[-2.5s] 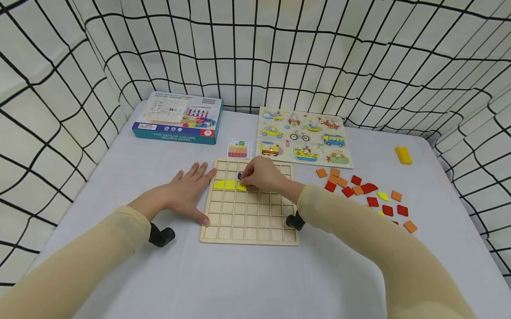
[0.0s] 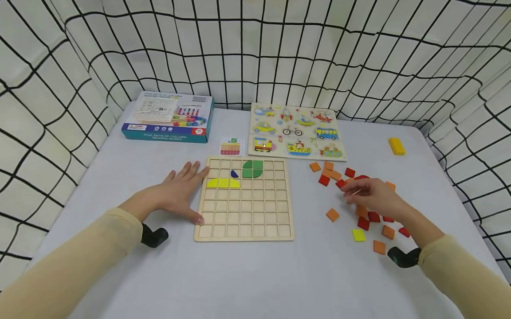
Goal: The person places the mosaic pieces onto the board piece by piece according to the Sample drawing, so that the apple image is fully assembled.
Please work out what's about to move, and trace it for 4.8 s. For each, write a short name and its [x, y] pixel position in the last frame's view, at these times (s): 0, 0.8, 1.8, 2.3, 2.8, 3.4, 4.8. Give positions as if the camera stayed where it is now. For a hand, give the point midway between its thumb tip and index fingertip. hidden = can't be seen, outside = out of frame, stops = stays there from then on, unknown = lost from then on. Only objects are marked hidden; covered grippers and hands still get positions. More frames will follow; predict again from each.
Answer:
yellow square tile: [374, 206] [374, 206] [365, 197] [291, 181] [256, 181] [246, 184] [247, 184]
right hand: [331, 195] [367, 199] [350, 195] [281, 179] [246, 181] [237, 183] [344, 173]

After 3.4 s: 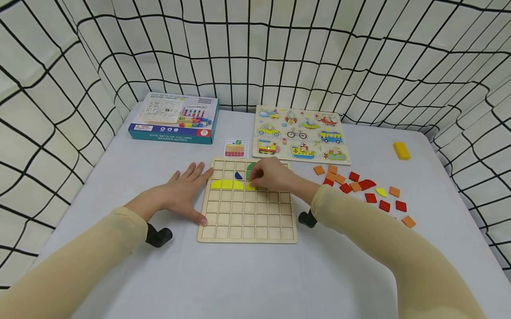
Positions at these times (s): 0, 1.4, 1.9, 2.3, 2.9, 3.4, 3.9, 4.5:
yellow square tile: [363, 240] [363, 240] [363, 240] [362, 239] [297, 193] [264, 182] [262, 186] [262, 186]
right hand: [241, 185] [348, 177] [348, 219] [348, 240] [290, 193] [256, 180] [252, 184] [286, 178]

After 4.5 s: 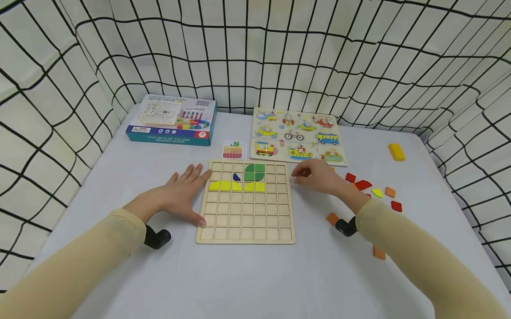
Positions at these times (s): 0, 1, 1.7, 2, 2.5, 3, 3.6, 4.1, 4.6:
yellow quarter-circle tile: [377, 192] [376, 191] [333, 175] [294, 178] [273, 184] [270, 187] stops
right hand: [284, 179] [362, 192] [318, 177] [282, 179] [263, 182] [260, 186] [261, 188] [264, 185] [304, 167]

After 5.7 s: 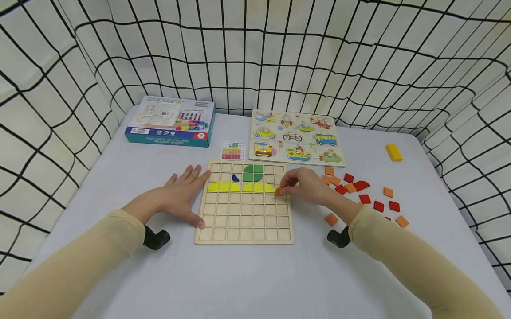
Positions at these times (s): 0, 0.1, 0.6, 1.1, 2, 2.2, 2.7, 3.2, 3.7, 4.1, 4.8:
orange square tile: [279, 191] [274, 194] [270, 198] stops
orange square tile: [327, 178] [327, 178] [327, 178] [327, 178] [324, 179] [324, 179] [320, 180] [272, 196] [271, 209] stops
right hand: [271, 190] [267, 193] [259, 196] [259, 197] [313, 179] [313, 180] [309, 179] [265, 196] [260, 207] [259, 207] [320, 178]

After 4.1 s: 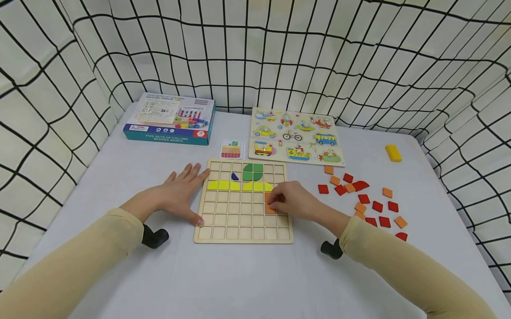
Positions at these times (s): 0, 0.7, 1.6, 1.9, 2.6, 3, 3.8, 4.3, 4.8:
orange square tile: [335, 180] [334, 179] [292, 182] [261, 196] stops
orange square tile: [329, 169] [329, 169] [329, 169] [329, 169] [329, 169] [329, 169] [329, 170] [326, 175] [266, 200]
right hand: [259, 207] [319, 177] [283, 182] [252, 193] [247, 195] [254, 190] [316, 172] [313, 177] [259, 197]

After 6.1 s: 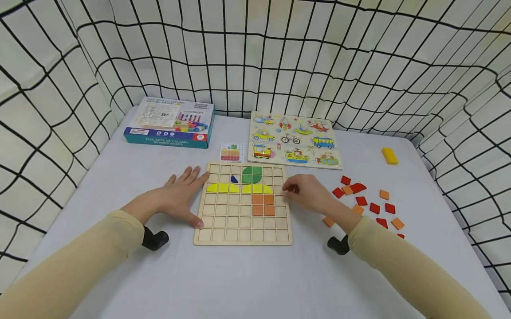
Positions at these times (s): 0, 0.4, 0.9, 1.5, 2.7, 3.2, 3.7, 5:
orange square tile: [347, 190] [347, 190] [350, 191] [288, 189] [246, 199] stops
orange square tile: [328, 222] [328, 222] [328, 222] [328, 222] [328, 222] [328, 222] [328, 222] [260, 201]
right hand: [274, 194] [329, 187] [337, 192] [280, 189] [236, 198] [261, 193] [314, 207] [248, 198]

